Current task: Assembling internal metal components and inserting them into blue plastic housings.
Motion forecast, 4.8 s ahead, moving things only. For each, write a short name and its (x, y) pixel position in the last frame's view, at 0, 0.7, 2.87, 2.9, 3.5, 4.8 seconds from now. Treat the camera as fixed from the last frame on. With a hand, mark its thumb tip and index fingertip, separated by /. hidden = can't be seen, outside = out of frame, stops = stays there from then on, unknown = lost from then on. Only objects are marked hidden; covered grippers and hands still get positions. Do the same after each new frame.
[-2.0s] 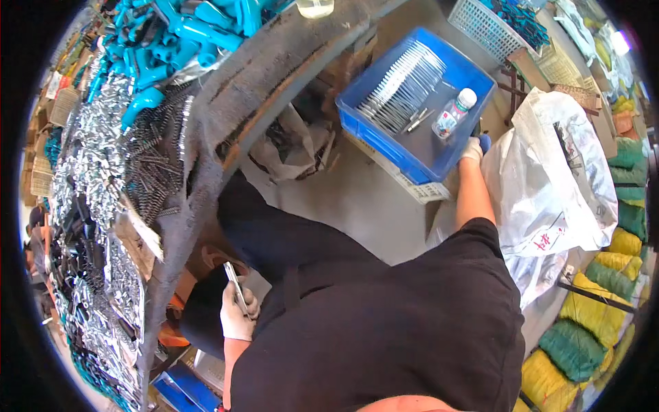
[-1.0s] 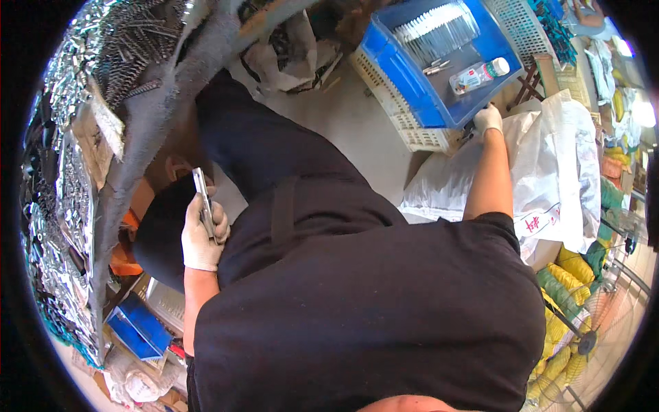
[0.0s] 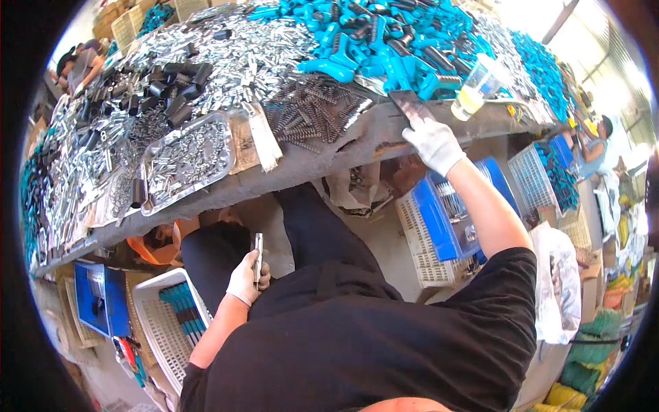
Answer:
metal lever mechanism: (258, 257) (264, 253) (301, 246) (301, 246) (300, 247) (295, 244)
left hand: (254, 250)/(263, 255) (260, 246)/(265, 255) (302, 243)/(309, 243) (302, 243)/(309, 242) (299, 241)/(306, 242) (288, 237)/(302, 243)
right hand: (415, 139)/(411, 133) (402, 114)/(425, 93) (312, 230)/(308, 223) (312, 229)/(308, 223) (308, 228)/(306, 222) (306, 221)/(302, 214)

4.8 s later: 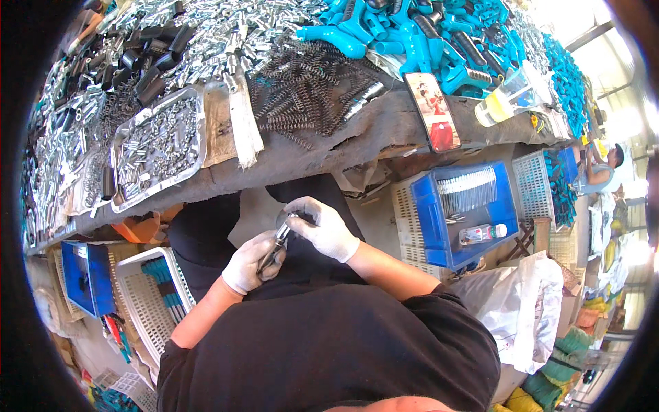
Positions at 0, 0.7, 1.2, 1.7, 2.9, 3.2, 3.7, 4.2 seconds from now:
metal lever mechanism: (276, 246) (269, 251) (282, 239) (282, 239) (225, 217) (220, 221) (219, 219) (215, 229)
left hand: (269, 240)/(284, 245) (264, 246)/(273, 252) (279, 235)/(286, 242) (278, 233)/(285, 244) (221, 226)/(235, 223) (215, 228)/(231, 225) (213, 226)/(227, 223) (211, 232)/(221, 242)
right hand: (290, 220)/(287, 210) (280, 230)/(276, 221) (294, 220)/(290, 213) (294, 220)/(291, 211) (239, 108)/(235, 100) (170, 89)/(161, 80) (188, 61)/(186, 43) (180, 93)/(177, 78)

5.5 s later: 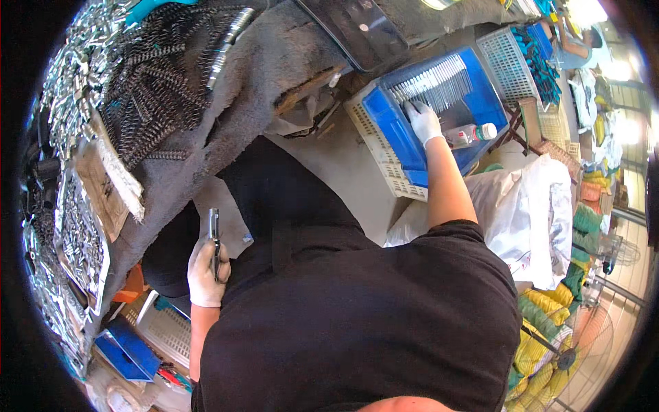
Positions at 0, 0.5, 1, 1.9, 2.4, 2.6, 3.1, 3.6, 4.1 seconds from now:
metal lever mechanism: (214, 239) (218, 240) (220, 243) (219, 239) (219, 243) (219, 247) (218, 253) (221, 244) (225, 234)
blue bin with metal rods and bottle: (437, 113) (437, 113) (437, 113) (437, 113) (436, 106) (437, 105) (432, 126) stops
left hand: (205, 239)/(217, 246) (213, 242)/(223, 249) (212, 243)/(224, 247) (212, 239)/(221, 250) (213, 244)/(222, 238) (212, 249)/(224, 240) (212, 255)/(224, 254) (213, 245)/(224, 247) (217, 235)/(226, 240)
right hand: (407, 103)/(411, 104) (352, 159)/(353, 149) (370, 130)/(365, 125) (349, 162)/(345, 153) (402, 139)/(408, 133) (399, 136)/(404, 132) (379, 148)/(388, 146) (388, 119)/(394, 116) (385, 99)/(383, 99)

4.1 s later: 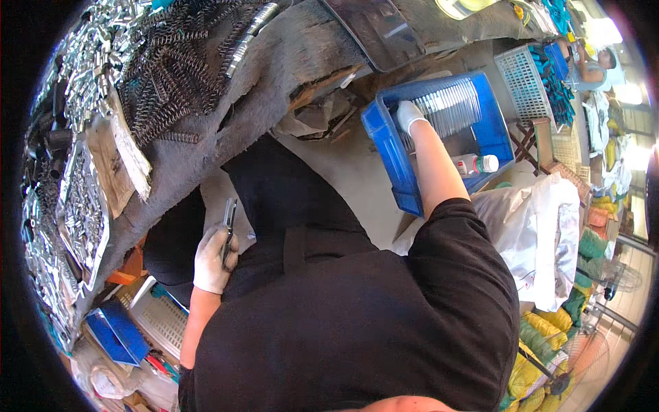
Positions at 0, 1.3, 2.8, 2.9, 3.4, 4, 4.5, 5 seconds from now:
metal lever mechanism: (229, 229) (207, 265) (229, 279) (225, 280) (228, 281) (230, 281) (222, 279) (196, 274)
thin metal plunger rod: hidden (221, 236) (238, 252) (239, 256) (241, 257) (244, 256) (228, 260) (192, 255)
left hand: (220, 228)/(229, 234) (231, 283)/(231, 279) (224, 298)/(239, 276) (220, 297)/(237, 279) (222, 298)/(240, 277) (225, 297)/(239, 279) (215, 300)/(234, 279) (195, 288)/(210, 274)
right hand: (398, 108)/(396, 108) (222, 249)/(212, 217) (254, 245)/(235, 251) (253, 247)/(236, 255) (255, 249)/(238, 256) (250, 261)/(231, 250) (224, 255)/(220, 250) (186, 247)/(175, 237)

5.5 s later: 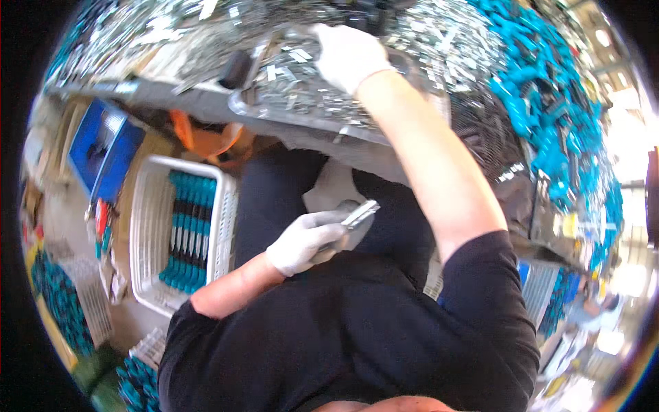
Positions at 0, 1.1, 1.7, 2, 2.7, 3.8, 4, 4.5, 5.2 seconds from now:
metal lever mechanism: (351, 220) (371, 241) (388, 235) (386, 246) (395, 272) (360, 275) (351, 260) (326, 217) (320, 206)
small coil spring: hidden (404, 227) (417, 218) (419, 226) hidden hidden hidden hidden hidden
blue plastic housing: hidden (553, 139) (488, 232) (419, 281) (443, 258) (391, 257) (373, 258) (326, 217) (316, 211)
left hand: (343, 229)/(356, 224) (365, 243)/(367, 253) (379, 239)/(372, 255) (382, 246)/(378, 256) (390, 281)/(393, 278) (375, 251)/(369, 270) (369, 248)/(367, 268) (318, 229)/(341, 222) (311, 216)/(326, 226)
right hand: (318, 53)/(318, 34) (549, 141)/(557, 129) (511, 226)/(522, 193) (407, 301)/(399, 278) (450, 256)/(448, 247) (398, 237)/(403, 240) (376, 234)/(384, 237) (307, 96)/(308, 89) (338, 194)/(338, 187)

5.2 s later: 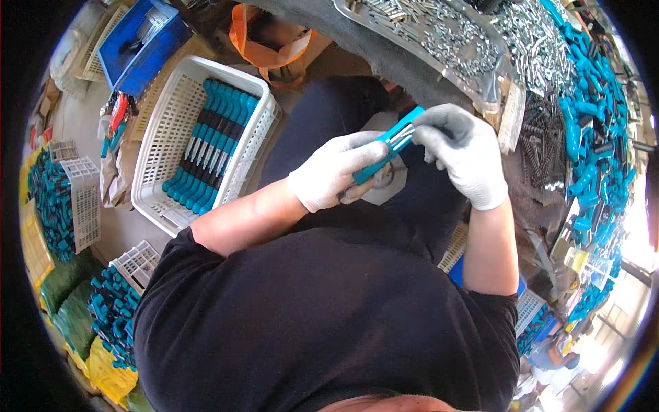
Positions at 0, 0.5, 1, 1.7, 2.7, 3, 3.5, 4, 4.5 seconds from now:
metal lever mechanism: (395, 140) (411, 163) (421, 185) (423, 177) (427, 192) (434, 182) (440, 194) (429, 190) (419, 185)
small coil spring: hidden hidden hidden hidden hidden hidden hidden (461, 179) (449, 170)
blue plastic housing: (389, 144) (411, 170) (420, 193) (423, 181) (429, 197) (438, 186) (440, 194) (525, 161) (519, 110)
small metal pin: (406, 132) (423, 168) (427, 182) (428, 179) hidden hidden hidden hidden hidden
left hand: (386, 147)/(391, 165) (403, 173)/(402, 184) (418, 190)/(408, 206) (418, 192)/(420, 181) (422, 205)/(425, 197) (430, 195)/(431, 185) (433, 196)/(432, 195) (424, 197)/(430, 200) (416, 191)/(422, 199)
right hand: (418, 135)/(418, 128) (428, 174)/(438, 168) (437, 185)/(446, 179) (435, 183)/(445, 181) (511, 161)/(513, 157) (494, 70)/(496, 63) (450, 159)/(452, 163) (557, 142)/(549, 144) (510, 149)/(516, 135)

